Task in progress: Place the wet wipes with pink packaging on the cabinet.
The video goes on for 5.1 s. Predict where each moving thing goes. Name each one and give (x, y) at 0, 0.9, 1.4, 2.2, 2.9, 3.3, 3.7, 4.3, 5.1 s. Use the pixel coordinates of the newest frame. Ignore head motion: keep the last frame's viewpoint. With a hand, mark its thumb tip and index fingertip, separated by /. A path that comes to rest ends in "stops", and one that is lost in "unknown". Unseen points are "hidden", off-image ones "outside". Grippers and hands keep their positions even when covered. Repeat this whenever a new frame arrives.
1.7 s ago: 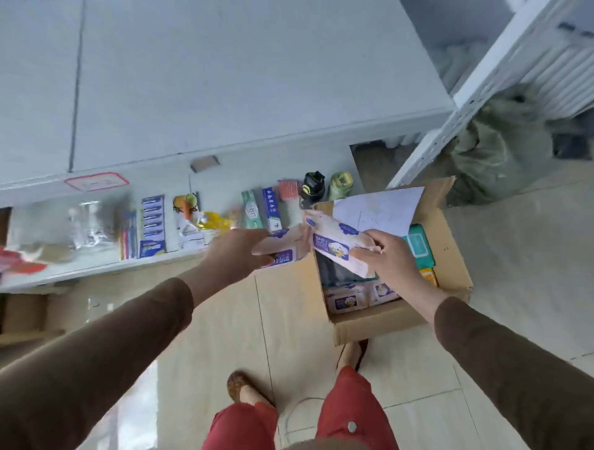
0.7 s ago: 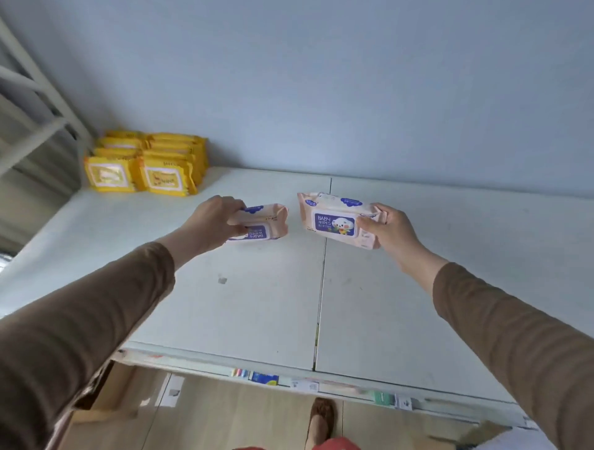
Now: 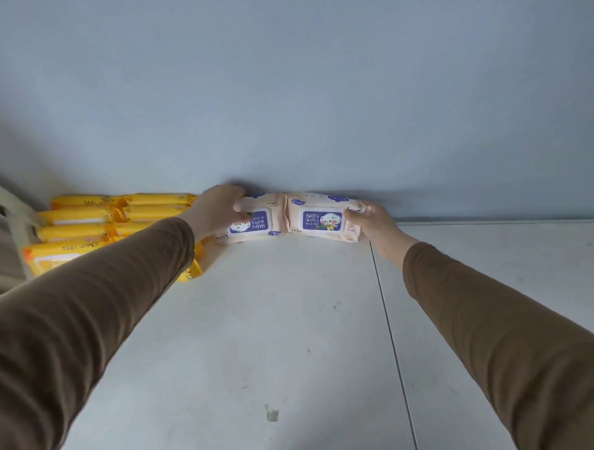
pink wet wipes pack: (251, 219) (243, 208) stops
pink wet wipes pack: (325, 217) (326, 205) stops
left hand: (250, 217)/(244, 204) (329, 254)/(334, 230) outside outside outside outside outside outside (399, 428)/(393, 430)
right hand: (344, 215)/(344, 209) (411, 281)/(420, 263) outside outside outside outside outside outside outside/(568, 411)

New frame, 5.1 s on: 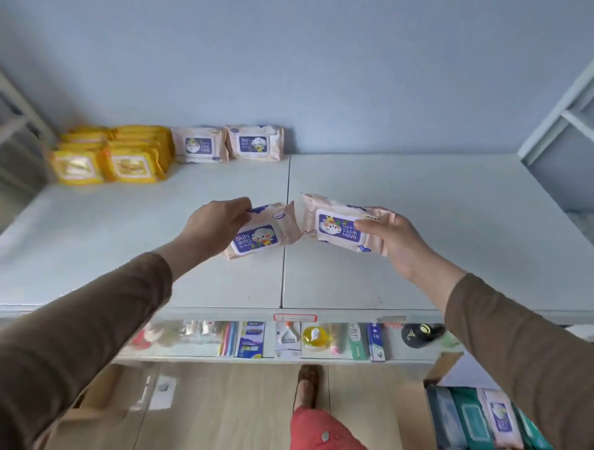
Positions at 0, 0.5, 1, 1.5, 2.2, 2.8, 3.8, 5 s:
pink wet wipes pack: (261, 231) (215, 168) (205, 159) (209, 153) (205, 147) stops
pink wet wipes pack: (345, 225) (269, 160) (255, 154) (258, 152) (257, 144) stops
pink wet wipes pack: (501, 418) (501, 418) (501, 418) (501, 418) (501, 418) (501, 418) (501, 418) (530, 449)
left hand: (246, 214)/(245, 218) (202, 148)/(199, 153) (205, 157)/(204, 132) (204, 155)/(199, 130) (370, 246)/(379, 234) (499, 402)/(505, 391) outside outside
right hand: (355, 226)/(352, 213) (272, 157)/(274, 150) (255, 157)/(274, 150) (261, 161)/(282, 154) (411, 284)/(418, 271) outside (508, 444)/(512, 443) outside

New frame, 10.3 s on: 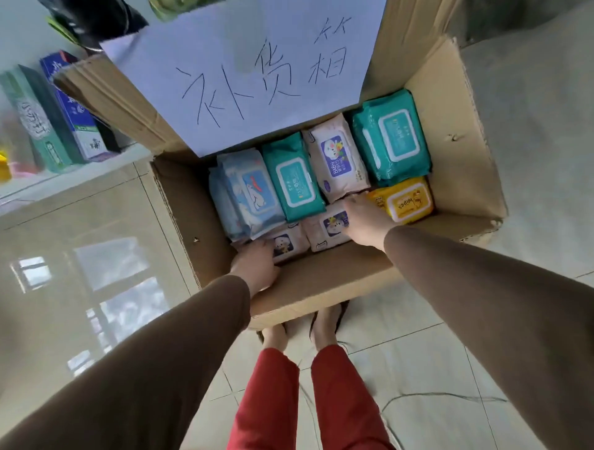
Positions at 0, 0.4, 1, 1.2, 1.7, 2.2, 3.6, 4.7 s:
pink wet wipes pack: (283, 243) (284, 246) (279, 245) (231, 244) hidden hidden hidden hidden
pink wet wipes pack: (331, 226) (330, 228) (329, 240) (323, 232) hidden hidden hidden hidden
left hand: (278, 266)/(273, 243) (272, 252)/(265, 228) (277, 256)/(266, 253) (239, 258)/(221, 247) unknown
right hand: (346, 223)/(346, 205) (350, 212)/(344, 201) (354, 243)/(337, 225) (349, 249)/(342, 217) unknown

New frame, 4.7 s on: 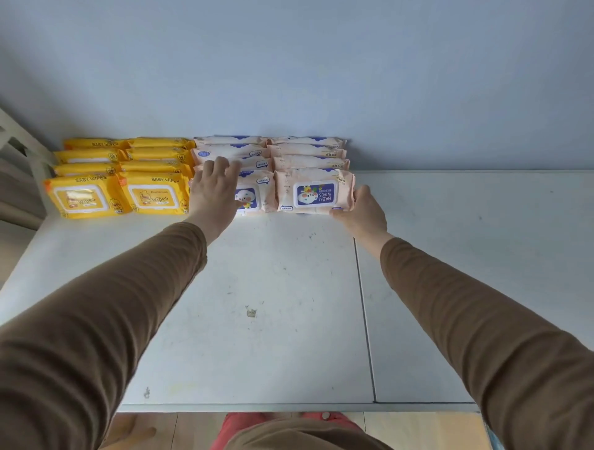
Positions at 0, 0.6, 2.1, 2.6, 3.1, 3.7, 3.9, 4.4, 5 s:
pink wet wipes pack: (315, 191) (314, 178) stops
pink wet wipes pack: (553, 442) (553, 442) (553, 442) (553, 442) outside outside outside outside (384, 403)
pink wet wipes pack: hidden hidden hidden hidden hidden outside outside outside (500, 362)
left hand: (237, 205)/(234, 170) (357, 322)/(357, 290) outside/(577, 444) (549, 429)/(558, 425) (555, 449)/(557, 447) outside/(531, 449) outside outside (350, 399)/(344, 390)
right hand: (329, 210)/(352, 202) (439, 344)/(442, 321) outside outside outside outside outside outside (531, 366)/(531, 358)

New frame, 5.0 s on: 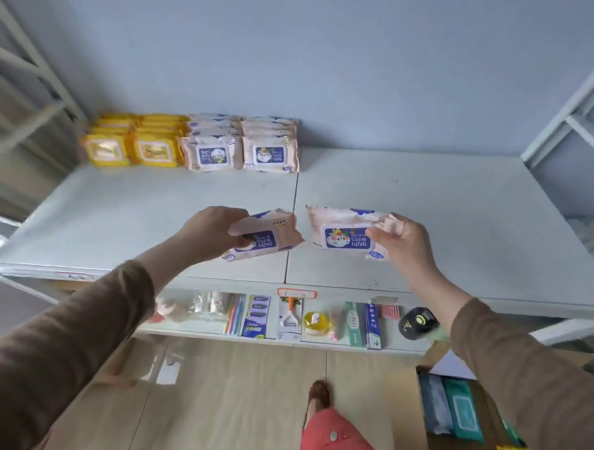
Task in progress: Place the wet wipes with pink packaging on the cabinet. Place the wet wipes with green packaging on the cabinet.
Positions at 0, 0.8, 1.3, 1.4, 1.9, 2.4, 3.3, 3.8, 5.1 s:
pink wet wipes pack: (263, 235) (214, 155) (210, 153) (209, 152) (201, 153) hidden hidden hidden hidden
pink wet wipes pack: (351, 232) (267, 161) (267, 162) (268, 162) (273, 163) (273, 163) hidden hidden hidden
green wet wipes pack: (462, 409) (462, 409) (462, 409) (462, 409) (462, 409) (462, 409) (462, 409) (462, 409) (487, 421)
green wet wipes pack: (524, 413) (524, 413) (524, 413) (524, 413) (524, 413) (524, 413) (524, 413) (524, 413) (537, 440)
left hand: (248, 243)/(244, 235) (211, 162)/(218, 143) (214, 163)/(213, 141) (215, 164)/(213, 140) (251, 174)/(256, 152) (425, 289)/(440, 268) (497, 411)/(501, 396) (489, 423)/(492, 409) (489, 428)/(479, 405)
right hand: (368, 232)/(370, 228) (278, 155)/(282, 148) (264, 166)/(291, 154) (265, 165)/(293, 154) (300, 191)/(317, 174) (462, 322)/(468, 305) outside (561, 449)/(569, 447) outside

